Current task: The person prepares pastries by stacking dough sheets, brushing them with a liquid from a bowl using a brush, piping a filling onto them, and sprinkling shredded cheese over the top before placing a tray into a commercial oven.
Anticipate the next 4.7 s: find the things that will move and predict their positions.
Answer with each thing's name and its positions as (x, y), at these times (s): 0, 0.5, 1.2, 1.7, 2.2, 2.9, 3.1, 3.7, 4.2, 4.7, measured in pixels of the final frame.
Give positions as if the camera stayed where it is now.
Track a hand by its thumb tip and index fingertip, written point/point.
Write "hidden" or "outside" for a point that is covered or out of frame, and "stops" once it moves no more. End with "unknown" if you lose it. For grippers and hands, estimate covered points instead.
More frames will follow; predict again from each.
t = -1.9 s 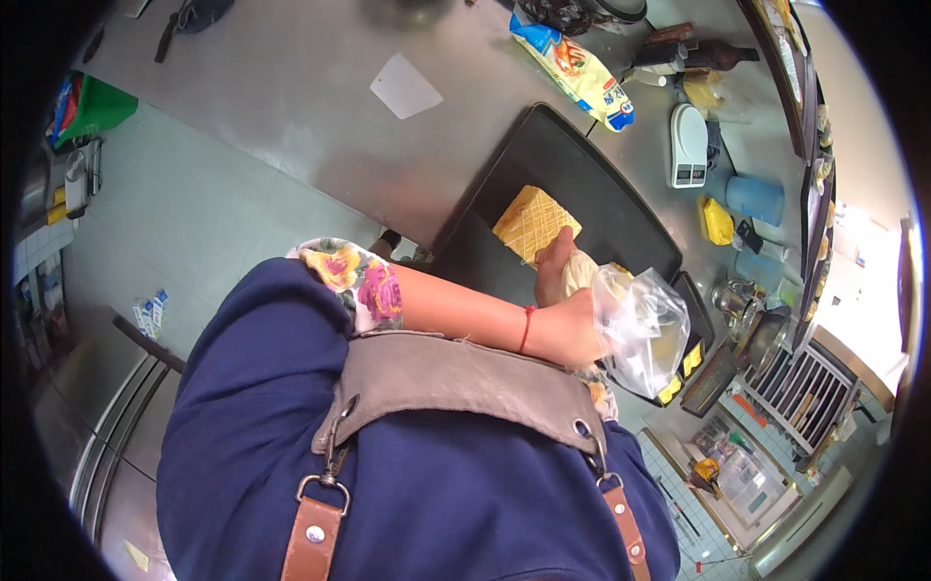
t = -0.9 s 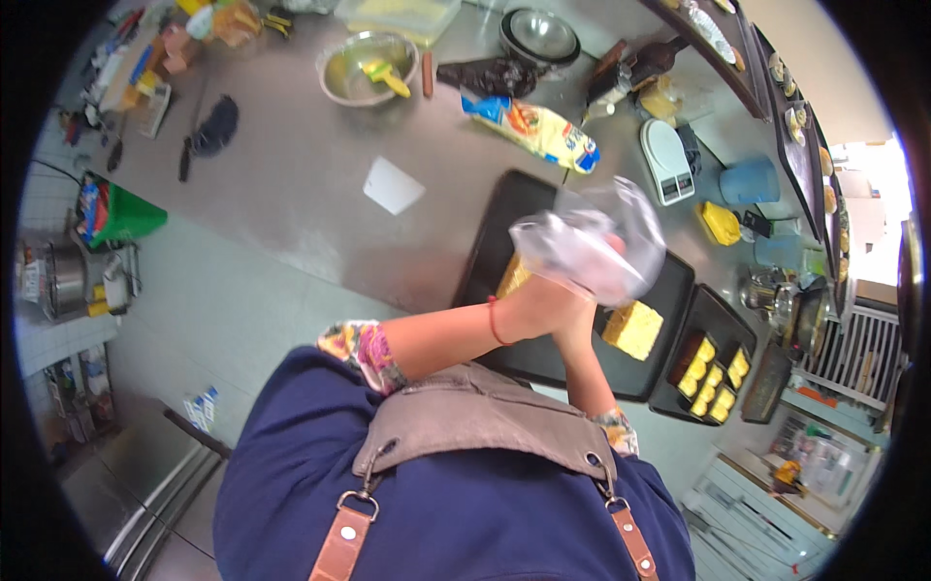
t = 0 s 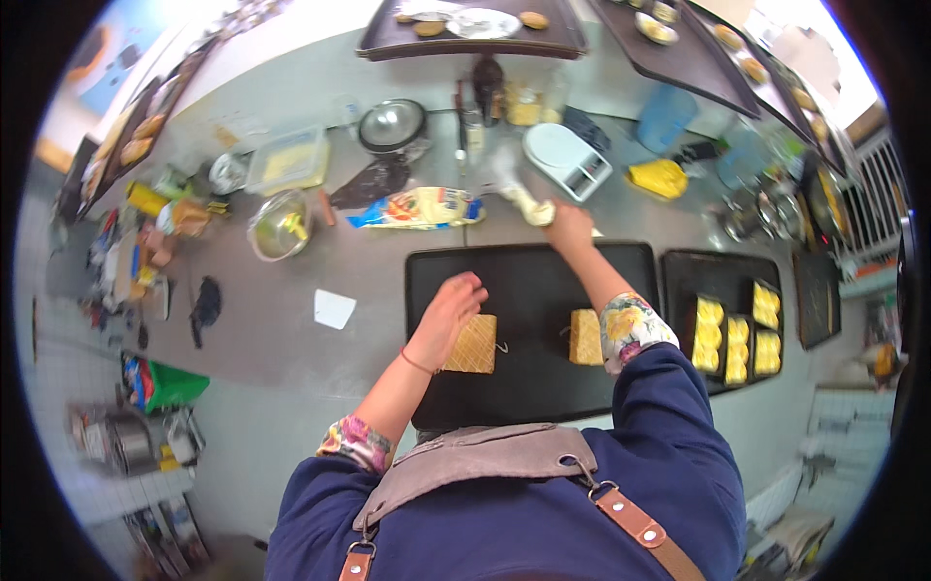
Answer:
clear piping bag with cream filling: (524, 199) (558, 203) stops
clear plastic container of shredded cheese: (288, 164) (288, 164) (288, 164) (290, 172) (256, 221) (267, 214) (274, 218) (332, 324) (350, 328) (349, 329)
clear plastic container lid: (285, 157) (285, 157) (285, 157) (293, 165) (264, 200) (281, 176) stops
metal bowl with yellow brush: (281, 227) (281, 227) (253, 246) (221, 237) stops
left hand: (463, 283)/(476, 279) (298, 284)/(296, 283) (232, 261)/(233, 256) (230, 236)/(229, 221) (251, 246)/(244, 224) (243, 243)/(242, 230) (247, 284)/(250, 276) (318, 360)/(320, 345) (330, 363)/(332, 341) (330, 363)/(333, 342)
right hand: (546, 218)/(552, 210) (500, 212)/(495, 202) (332, 188)/(323, 176) (310, 199)/(304, 190) (286, 206)/(278, 198) (296, 234)/(293, 227) (298, 246)/(295, 244) (376, 339)/(375, 334) (354, 359)/(344, 335) (357, 355)/(357, 337)

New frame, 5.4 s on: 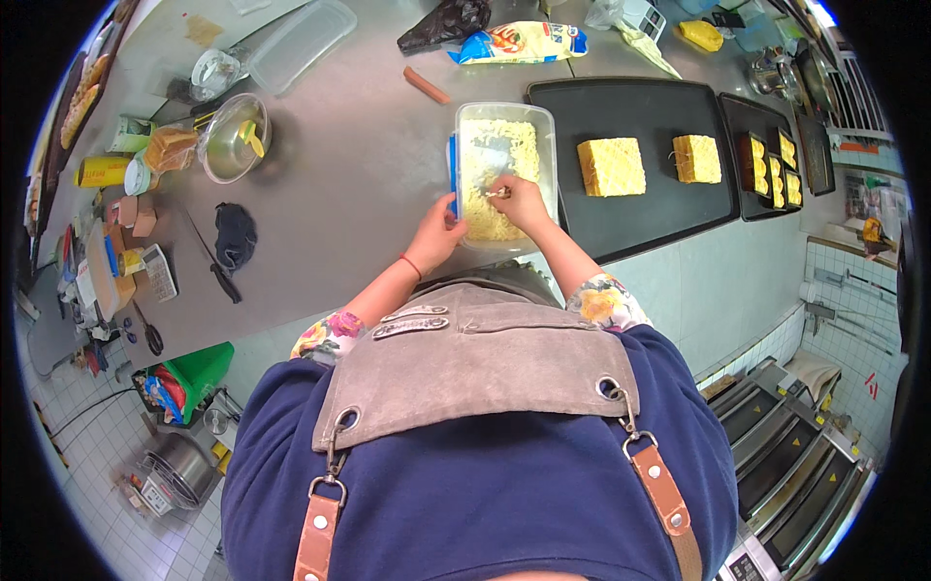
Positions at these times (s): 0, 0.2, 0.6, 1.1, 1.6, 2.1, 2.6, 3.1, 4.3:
left hand: (467, 223)/(457, 197) (463, 225)/(451, 201) (390, 227)/(385, 225) (406, 242)/(370, 234) unknown
right hand: (492, 200)/(496, 192) (498, 196)/(503, 191) (612, 165)/(616, 161) (625, 151)/(623, 144) (611, 157)/(603, 150) (624, 166)/(618, 159) (712, 156)/(710, 150) (717, 151)/(711, 144) (496, 227)/(490, 215)

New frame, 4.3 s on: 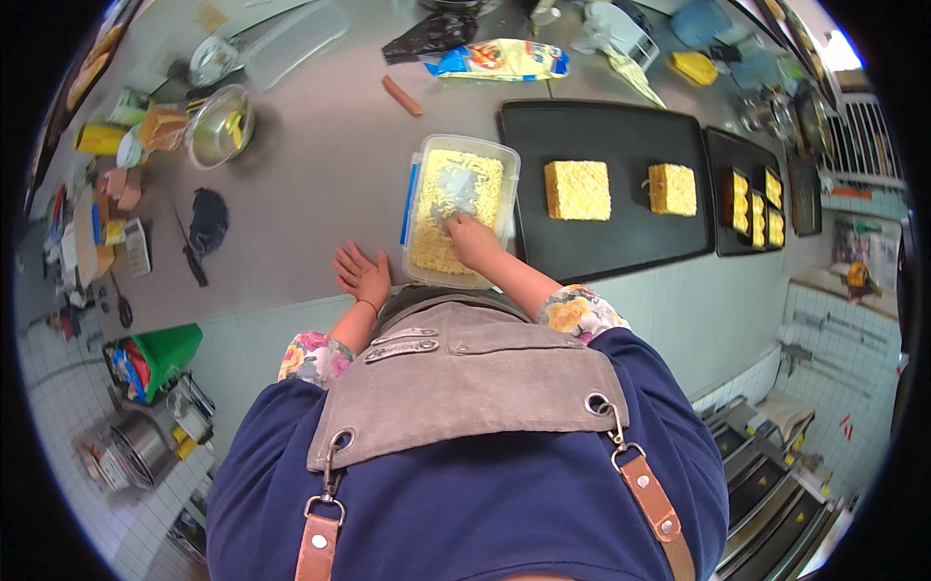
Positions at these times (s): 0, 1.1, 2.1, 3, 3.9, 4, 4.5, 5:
clear plastic container of shredded cheese: (460, 209) (456, 194) (453, 193) (458, 196) (330, 152) (333, 151) (347, 139) (341, 132)
clear plastic container lid: (292, 44) (292, 44) (292, 44) (292, 44) (292, 44) (294, 44) (249, 34) (350, 121)
left hand: (384, 254)/(349, 242) (375, 244)/(370, 239) (376, 255)/(377, 253) (410, 259)/(420, 254) (314, 209)/(326, 204) (325, 206)/(333, 200) (336, 206)/(348, 201) (306, 158)/(307, 148)
right hand: (457, 242)/(452, 230) (680, 180)/(679, 178) (692, 189)/(688, 178) (690, 199)/(689, 187) (341, 66)/(332, 59) (329, 69)/(324, 65) (290, 35)/(282, 31) (398, 125)/(402, 116)

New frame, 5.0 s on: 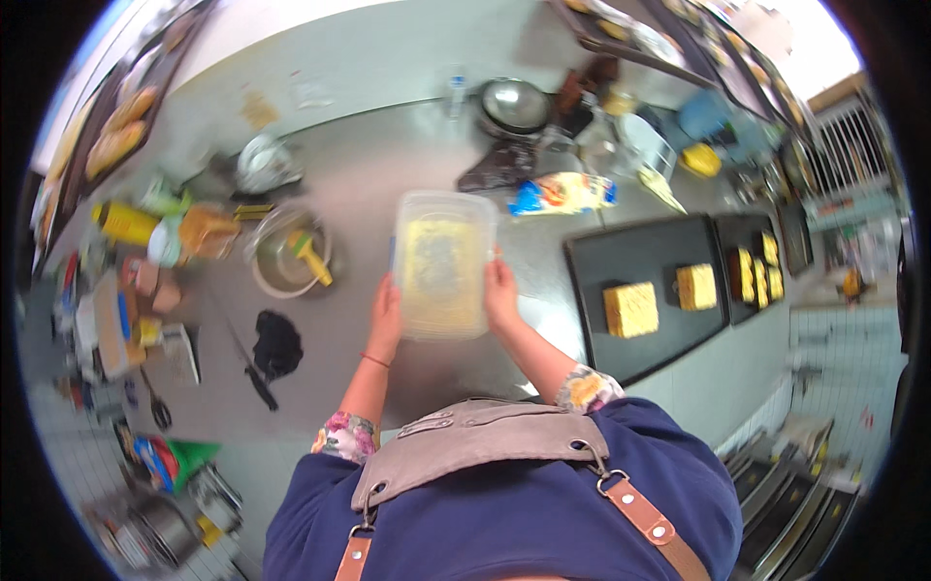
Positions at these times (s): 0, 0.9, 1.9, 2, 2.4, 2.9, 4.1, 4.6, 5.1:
left hand: (397, 290)/(390, 276) (698, 379)/(708, 365) (790, 409)/(791, 410) (785, 398)/(784, 398) (775, 345)/(770, 338) (831, 342)/(828, 338) (849, 223)/(850, 222) (862, 204)/(867, 201) (859, 205)/(861, 200)
right hand: (486, 263)/(485, 251) (613, 462)/(636, 447) (737, 470)/(733, 474) (742, 466)/(742, 469) (801, 415)/(803, 412) (801, 399)/(799, 399) (846, 230)/(847, 228) (866, 193)/(865, 192) (876, 221)/(877, 221)

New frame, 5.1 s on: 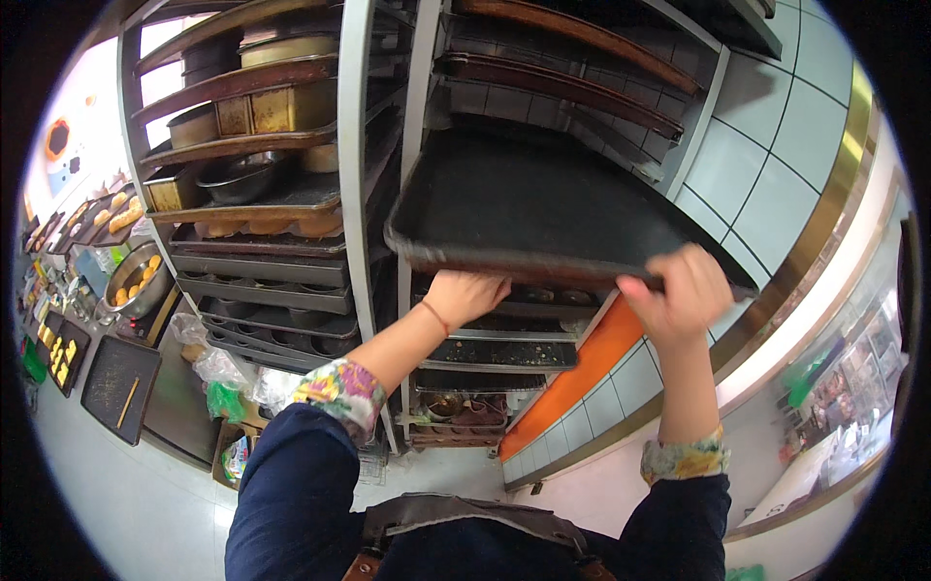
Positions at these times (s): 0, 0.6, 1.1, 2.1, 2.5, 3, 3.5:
empty black baking tray: (553, 211) outside outside hidden hidden hidden hidden
left hand: (513, 286)/(517, 250) (331, 364)/(466, 410) outside unknown

